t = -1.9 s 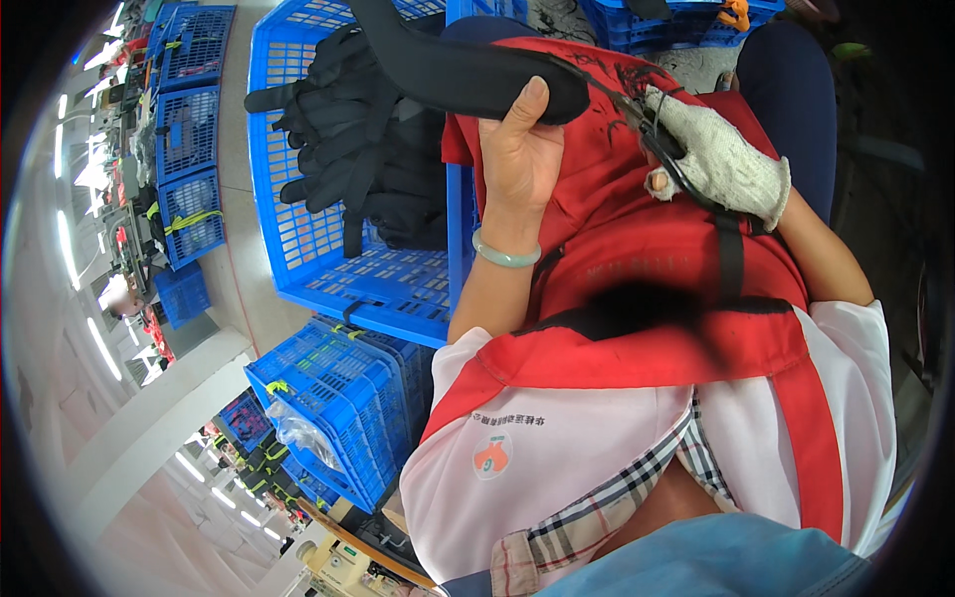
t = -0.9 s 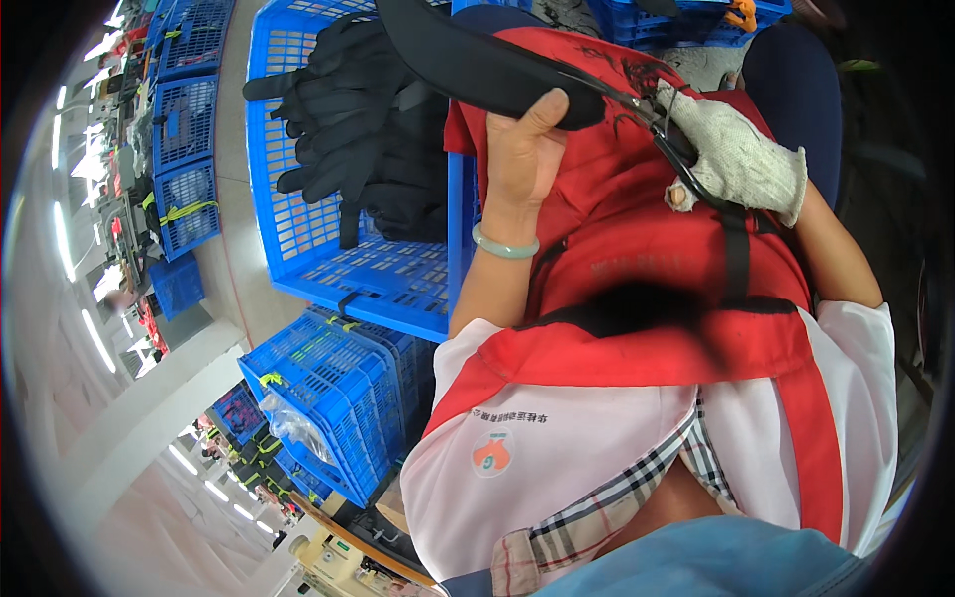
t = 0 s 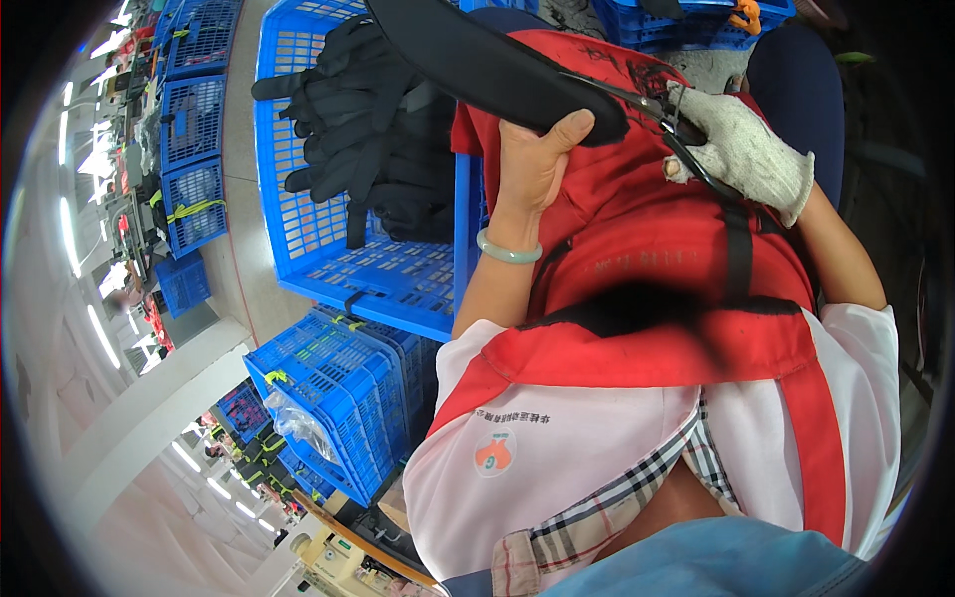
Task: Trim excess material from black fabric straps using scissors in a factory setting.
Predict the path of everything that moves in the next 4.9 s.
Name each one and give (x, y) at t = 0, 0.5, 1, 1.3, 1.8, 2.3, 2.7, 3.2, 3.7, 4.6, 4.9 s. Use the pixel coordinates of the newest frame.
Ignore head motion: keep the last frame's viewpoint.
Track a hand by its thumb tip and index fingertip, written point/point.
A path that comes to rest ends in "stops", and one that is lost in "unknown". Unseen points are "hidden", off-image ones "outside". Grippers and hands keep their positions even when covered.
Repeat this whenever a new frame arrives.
black-handled metal scissors: (662, 118) (652, 123) (655, 120) (655, 122) (655, 131) (657, 117) (649, 107) (654, 111) (647, 120) (651, 123) (700, 37)
black padded fabric strap: (448, 48) (453, 51) (463, 52) (477, 58) (484, 64) (492, 57) (480, 56) (487, 60) (500, 61) (489, 48) (526, 95)
left hand: (586, 116)/(560, 74) (578, 108)/(554, 74) (588, 110)/(565, 79) (551, 91)/(532, 68) (578, 100)/(554, 71) (550, 89)/(538, 64) (561, 91)/(539, 60) (567, 95)/(548, 65) (581, 101)/(560, 70) (534, 89)/(522, 72) (513, 81)/(495, 57)
right hand: (662, 160)/(684, 128) (656, 188)/(663, 124) (653, 168)/(675, 134) (656, 171)/(679, 137) (665, 158)/(659, 113) (661, 146)/(672, 118) (659, 162)/(663, 101) (667, 167)/(668, 104) (652, 147)/(654, 107) (664, 139)/(651, 105) (693, 69)/(683, 80)

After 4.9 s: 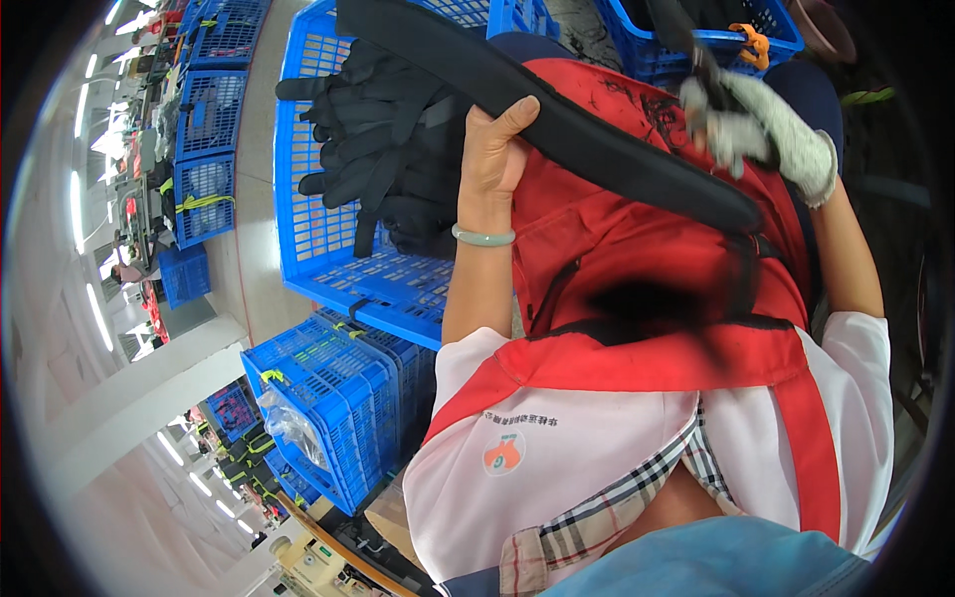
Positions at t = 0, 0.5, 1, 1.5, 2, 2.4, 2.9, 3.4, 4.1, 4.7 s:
black-handled metal scissors: (707, 72) (650, 118) (654, 122) (646, 120) (648, 116) (640, 122) (641, 116) (682, 81) outside outside
black padded fabric strap: (545, 119) (570, 109) (580, 118) (580, 119) (585, 123) (593, 125) (600, 134) (603, 35) outside outside
left hand: (534, 105)/(518, 81) (578, 109)/(554, 79) (586, 117)/(561, 85) (581, 113)/(556, 80) (585, 113)/(562, 82) (583, 112)/(566, 84) (549, 88)/(543, 67) (460, 54)/(480, 39) (680, 140)/(687, 128) (705, 164)/(717, 151)
right hand: (699, 101)/(689, 111) (674, 158)/(665, 106) (664, 147)/(655, 117) (661, 141)/(656, 111) (668, 157)/(666, 111) (652, 150)/(649, 126) (647, 141)/(644, 114) (659, 93)/(655, 96) outside outside

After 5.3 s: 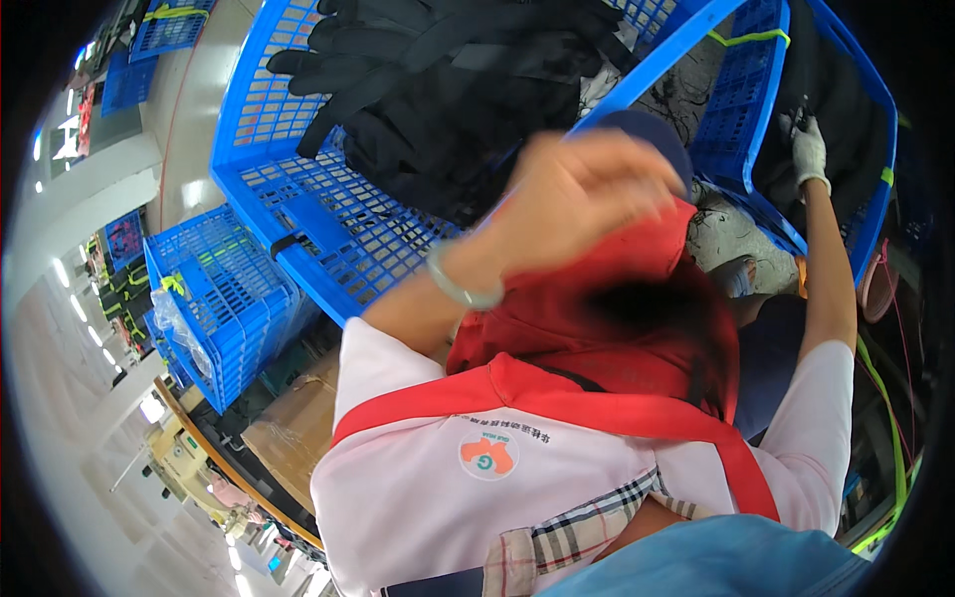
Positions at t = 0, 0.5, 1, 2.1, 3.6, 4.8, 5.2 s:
black-handled metal scissors: (798, 119) (798, 186) (739, 172) (692, 314) (772, 310) (767, 302) (772, 319)
black padded fabric strap: hidden (470, 61) (280, 58) (612, 276) (575, 351) (585, 193) (585, 233)
left hand: (653, 199)/(664, 189) (415, 41)/(389, 51) (59, 276)/(51, 232) (634, 258)/(647, 202) (631, 340)/(629, 306) (646, 286)/(658, 241) (556, 192)/(569, 157)
right hand: (785, 114)/(794, 111) (775, 190)/(780, 184) (695, 176)/(726, 107) (662, 339)/(672, 306) (720, 320)/(741, 275) (699, 305)/(718, 275) (718, 329)/(737, 288)

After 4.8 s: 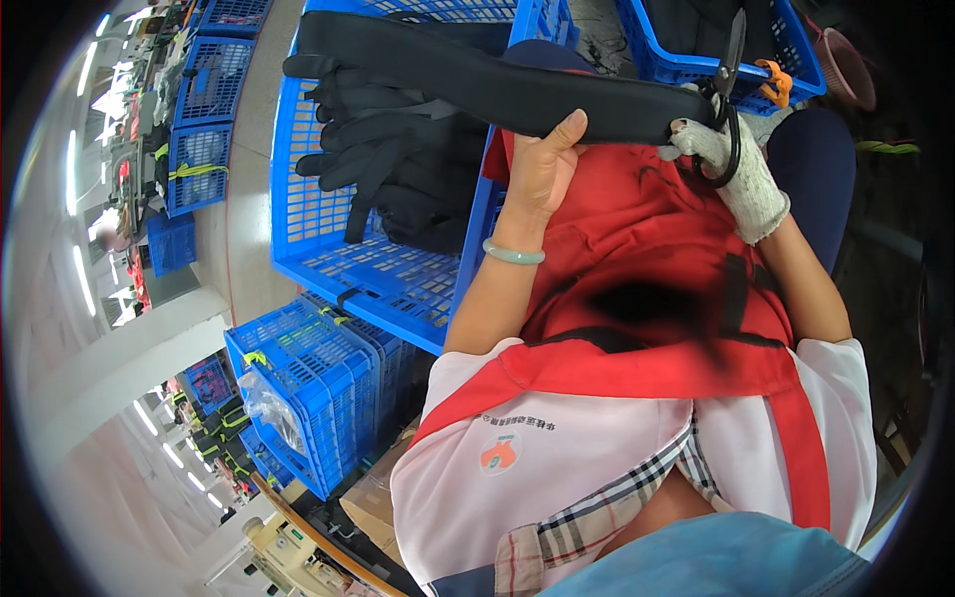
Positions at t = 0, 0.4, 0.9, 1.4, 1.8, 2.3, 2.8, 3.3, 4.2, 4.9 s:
black-handled metal scissors: (724, 97) (731, 98) (751, 80) (652, 141) (650, 137) (652, 139) (649, 138) (649, 141) (635, 123) (643, 124)
black padded fabric strap: (515, 99) (533, 123) (538, 123) (570, 134) (576, 133) (582, 132) (590, 136) (596, 149) (601, 155) (616, 154)
left hand: (584, 115)/(569, 86) (493, 105)/(494, 86) (480, 104)/(489, 91) (568, 130)/(549, 92) (583, 130)/(565, 96) (592, 129)/(572, 99) (581, 120)/(563, 91) (563, 110)/(553, 88) (558, 105)/(545, 83) (574, 105)/(564, 78)
right hand: (678, 142)/(675, 112) (697, 137)/(691, 104) (742, 105)/(720, 103) (678, 174)/(665, 140) (672, 157)/(663, 132) (668, 165)/(661, 141) (663, 163)/(661, 134) (655, 171)/(658, 141) (657, 163)/(662, 129) (654, 150)/(660, 121)

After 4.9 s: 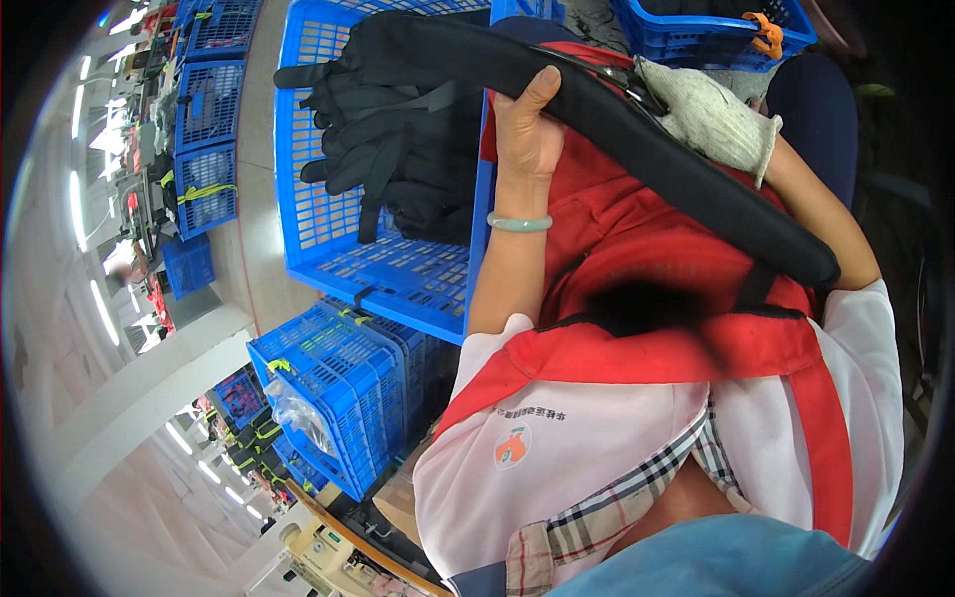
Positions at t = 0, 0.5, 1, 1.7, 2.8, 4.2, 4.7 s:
black-handled metal scissors: (630, 87) (619, 79) (692, 45) (665, 49) (689, 92) (759, 101) (790, 114)
black padded fabric strap: (604, 118) (605, 119) (558, 66) (579, 212) (577, 207) (605, 211) (626, 218)
left hand: (553, 74)/(540, 50) (562, 78)/(541, 54) (436, 97)/(460, 77) (616, 101)/(605, 66) (616, 54)/(613, 39) (692, 91)/(690, 78) (727, 121)/(724, 100)
right hand: (646, 111)/(646, 82) (638, 102)/(636, 83) (677, 36)/(661, 49) (633, 74)/(637, 90) (685, 151)/(708, 75) (757, 156)/(771, 103) (795, 184)/(793, 96)

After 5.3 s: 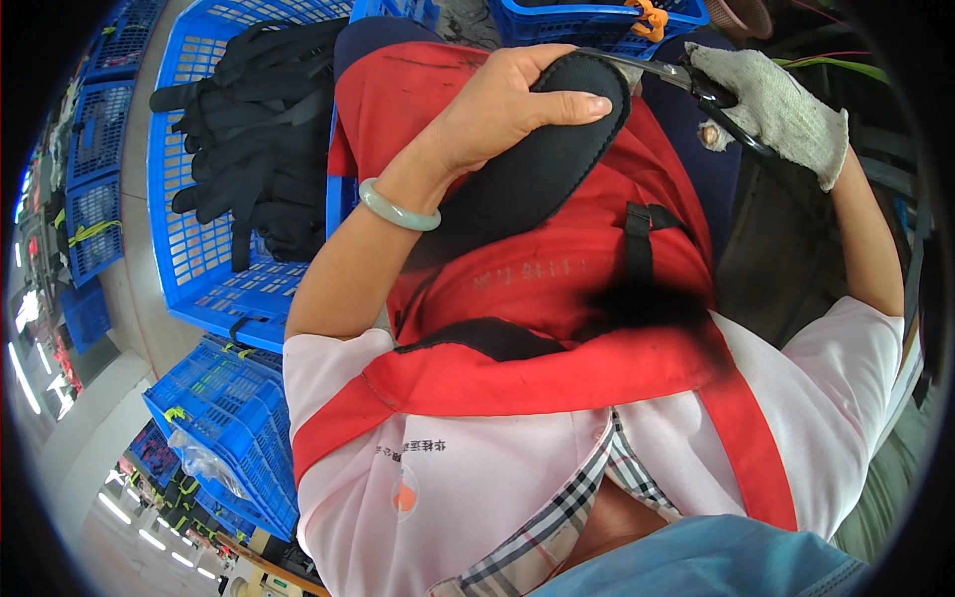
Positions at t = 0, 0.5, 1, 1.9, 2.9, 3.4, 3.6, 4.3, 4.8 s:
black-handled metal scissors: (692, 84) (692, 65) (626, 2) outside outside (408, 54) (445, 35) (502, 117) (492, 113)
black padded fabric strap: (477, 212) (485, 215) (463, 183) hidden hidden hidden hidden hidden hidden
black padded fabric strap: hidden hidden hidden hidden (284, 156) (233, 89) (269, 68) (292, 76) (298, 80)
left hand: (605, 111)/(607, 86) (625, 126)/(632, 94) (541, 29)/(542, 10) outside (298, 151)/(285, 172) (267, 83)/(264, 71) (398, 88)/(373, 67) (413, 106)/(388, 82) (425, 115)/(402, 85)
right hand: (692, 143)/(708, 80) (719, 126)/(709, 52) (637, 55)/(634, 36) outside outside (400, 102)/(395, 70) (427, 84)/(433, 53) (513, 182)/(513, 112) (496, 162)/(507, 113)

